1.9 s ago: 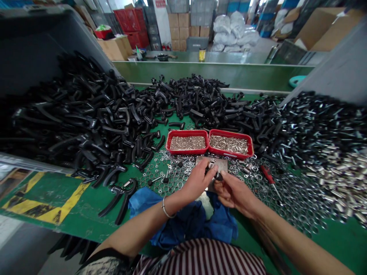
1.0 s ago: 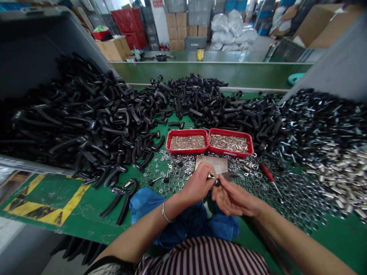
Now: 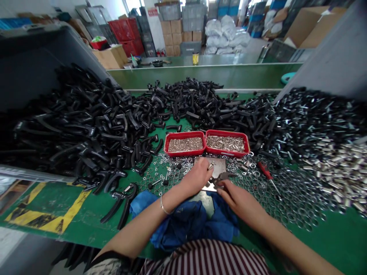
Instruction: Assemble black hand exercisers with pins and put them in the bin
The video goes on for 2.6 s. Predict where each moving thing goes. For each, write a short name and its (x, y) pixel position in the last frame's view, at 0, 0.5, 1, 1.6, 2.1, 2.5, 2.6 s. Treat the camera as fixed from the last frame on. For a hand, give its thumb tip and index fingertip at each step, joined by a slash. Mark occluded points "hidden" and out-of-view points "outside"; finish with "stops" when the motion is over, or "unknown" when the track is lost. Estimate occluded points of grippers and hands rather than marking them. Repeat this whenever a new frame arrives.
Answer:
wooden-handled claw hammer: (241, 206) (245, 205) (265, 216) (263, 195) (256, 183) (247, 180) (245, 179)
black hand exerciser: (209, 179) (205, 173) (205, 173) (209, 174) (209, 174) (214, 178) (216, 180)
left hand: (213, 170)/(212, 171) (219, 145)/(220, 147) (217, 139)/(218, 139) (213, 166)/(212, 168) (216, 186)/(214, 160) (220, 189)/(214, 165) (224, 194)/(215, 166)
right hand: (219, 191)/(219, 192) (239, 202)/(241, 201) (255, 208)/(258, 209) (253, 187)/(249, 184) (247, 187)/(242, 167) (244, 178)/(240, 165) (241, 178)/(237, 165)

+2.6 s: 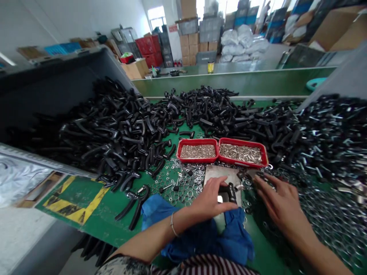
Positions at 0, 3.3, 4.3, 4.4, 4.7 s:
wooden-handled claw hammer: (263, 195) (280, 212) stops
black hand exerciser: (229, 192) (221, 204) (226, 197) (226, 197) (231, 197)
left hand: (238, 208)/(228, 177) (212, 197)/(226, 190) (226, 176)/(225, 183) (227, 177)/(225, 184) (231, 181)/(230, 187)
right hand: (258, 192)/(253, 177) (227, 197)/(219, 203) (234, 182)/(239, 192) (234, 182)/(238, 192) (235, 185)/(238, 192)

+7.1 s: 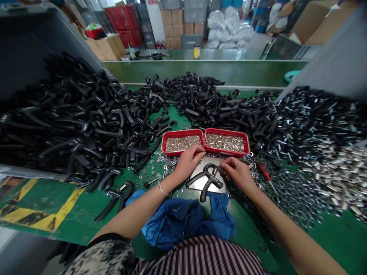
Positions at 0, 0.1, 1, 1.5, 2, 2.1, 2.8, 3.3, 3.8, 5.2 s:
wooden-handled claw hammer: (258, 206) (258, 206) (252, 195) (256, 195) (247, 209) stops
red-handled screwdriver: (267, 175) (267, 175) (267, 175) (267, 175) (264, 170) (265, 169) (223, 161) (209, 161) (260, 173) hidden
left hand: (204, 153)/(205, 152) (196, 157)/(196, 156) (213, 178)/(210, 177) (212, 187)/(214, 180) (207, 181)/(203, 171) (210, 183)/(206, 170) (208, 179)/(205, 168) (208, 178)/(205, 169) (188, 149)/(190, 147) (202, 165)/(200, 165)
right hand: (221, 163)/(222, 165) (220, 163)/(220, 166) (243, 181)/(250, 183) (240, 183)/(239, 179) (260, 171)/(267, 170) (261, 169)/(268, 172) (217, 161)/(220, 160) (204, 163)/(209, 163) (258, 173)/(266, 176) (189, 139)/(189, 140)

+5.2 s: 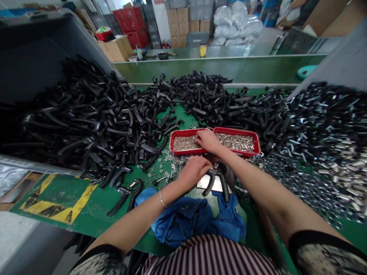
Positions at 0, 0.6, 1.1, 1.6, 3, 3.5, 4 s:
wooden-handled claw hammer: (263, 214) (263, 214) (263, 214) (263, 214) (273, 211) (280, 198) (254, 201)
left hand: (211, 165)/(209, 165) (217, 173)/(214, 172) (217, 174)/(216, 174) (205, 164)/(209, 162) (189, 141)/(188, 142) (185, 140)/(186, 141) (187, 139)/(188, 139)
right hand: (197, 139)/(197, 139) (201, 138)/(199, 138) (224, 172)/(225, 174) (219, 175)/(217, 176) (255, 190)/(258, 186) (263, 191)/(263, 189) (241, 188)/(244, 199)

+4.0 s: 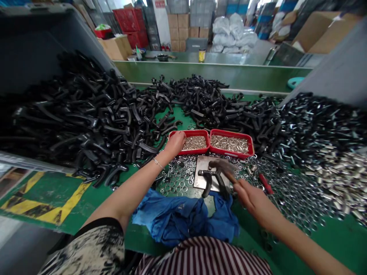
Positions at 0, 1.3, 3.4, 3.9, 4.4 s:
wooden-handled claw hammer: (248, 199) (254, 201) (252, 217) (245, 210) (245, 210)
black hand exerciser: (213, 178) (215, 177) hidden (125, 191) (125, 191)
black exerciser handle piece: hidden hidden hidden (145, 150) (149, 158)
left hand: (184, 140)/(185, 140) (213, 162)/(212, 163) (145, 168)/(140, 164) (135, 158)/(133, 146) (157, 160)/(152, 150)
right hand: (236, 187)/(238, 197) (243, 188)/(235, 194) (240, 196)/(245, 200) (254, 172)/(252, 171) (259, 165)/(260, 165)

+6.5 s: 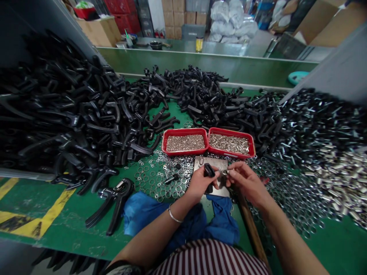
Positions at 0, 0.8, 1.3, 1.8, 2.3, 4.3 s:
black exerciser handle piece: (209, 174) (212, 182) (211, 186) (211, 174) (223, 193) (220, 165)
small metal spring: (225, 174) (225, 181) (226, 183) (231, 180) (224, 182) (215, 156)
left hand: (221, 173)/(218, 171) (221, 183)/(224, 181) (219, 187)/(225, 186) (211, 181)/(213, 168) (234, 198)/(231, 192) (222, 160)/(225, 163)
right hand: (232, 170)/(231, 170) (227, 176)/(225, 175) (229, 178)/(227, 175) (233, 178)/(234, 174) (227, 177)/(225, 176) (267, 163)/(266, 165)

